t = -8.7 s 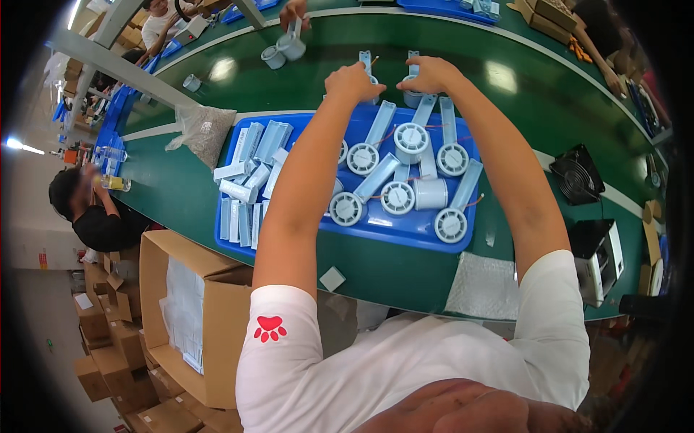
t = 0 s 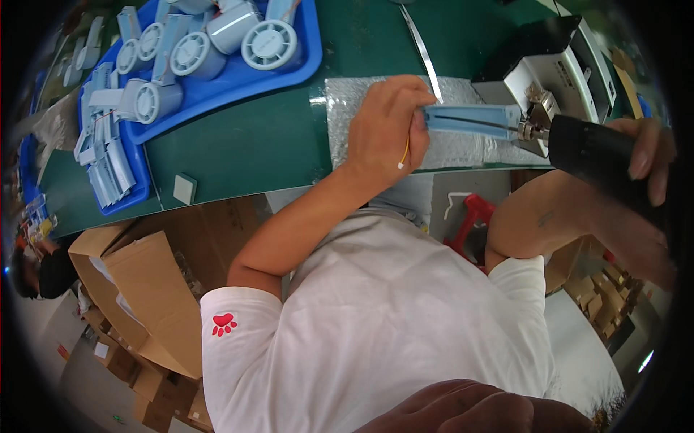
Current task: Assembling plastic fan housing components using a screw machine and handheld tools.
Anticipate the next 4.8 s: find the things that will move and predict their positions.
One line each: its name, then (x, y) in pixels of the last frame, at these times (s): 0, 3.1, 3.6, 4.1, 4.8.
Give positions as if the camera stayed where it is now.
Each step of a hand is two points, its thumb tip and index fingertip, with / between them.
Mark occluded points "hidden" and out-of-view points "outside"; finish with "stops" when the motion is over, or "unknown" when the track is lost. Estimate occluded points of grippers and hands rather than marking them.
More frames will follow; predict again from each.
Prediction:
light blue fan housing: (445, 118) (433, 100) (413, 78) (429, 92) (431, 101)
black electric screwdriver: (602, 155) hidden hidden hidden (597, 118)
left hand: (410, 110)/(428, 98) (400, 91)/(414, 87) (373, 73)/(392, 68) (397, 85)/(409, 81) (402, 91)/(414, 86)

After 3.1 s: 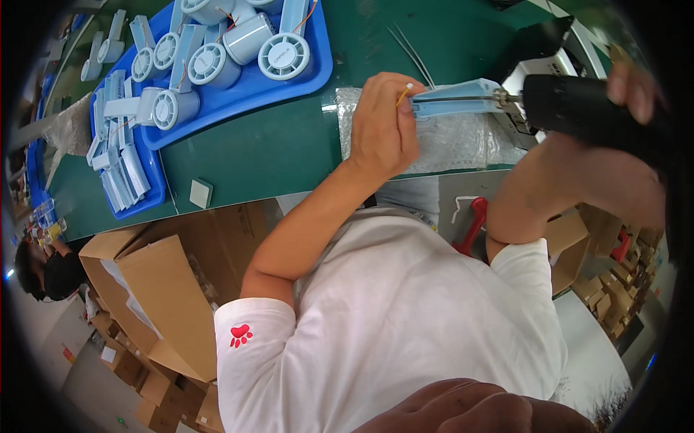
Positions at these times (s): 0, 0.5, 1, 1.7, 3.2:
light blue fan housing: (434, 103) (414, 83) (430, 96) (432, 105) (437, 109)
black electric screwdriver: hidden hidden hidden (588, 110) (597, 123)
left hand: (402, 96)/(416, 92) (377, 79)/(394, 74) (400, 90)/(411, 86) (404, 96)/(416, 91) (406, 95)/(419, 92)

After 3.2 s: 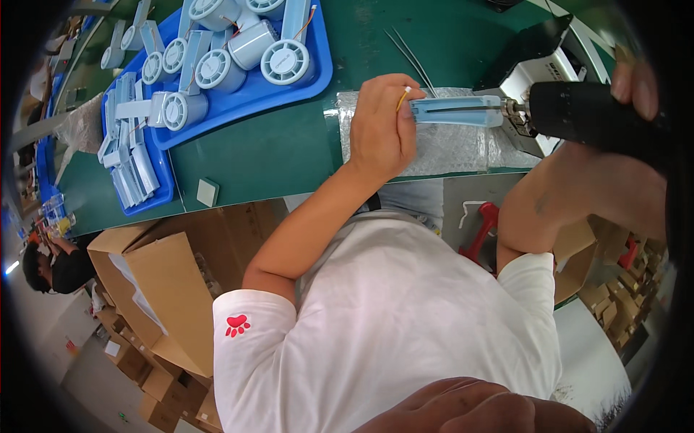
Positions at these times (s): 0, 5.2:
light blue fan housing: (288, 51) (430, 109)
left hand: (405, 98)/(418, 94) (390, 85)/(408, 93)

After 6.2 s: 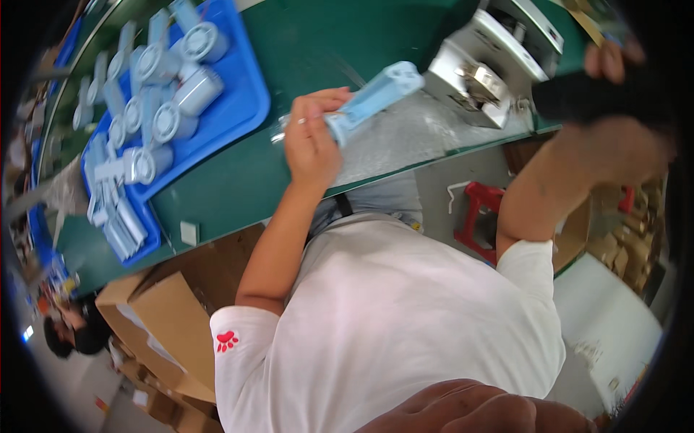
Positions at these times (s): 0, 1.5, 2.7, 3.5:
light blue fan housing: (355, 113) (365, 106) (191, 9) (370, 109)
black electric screwdriver: (586, 97) (535, 57) (603, 43) (489, 39)
left hand: (316, 100)/(336, 105) (322, 95)/(341, 94) (205, 23)/(187, 17) (340, 107)/(350, 96)

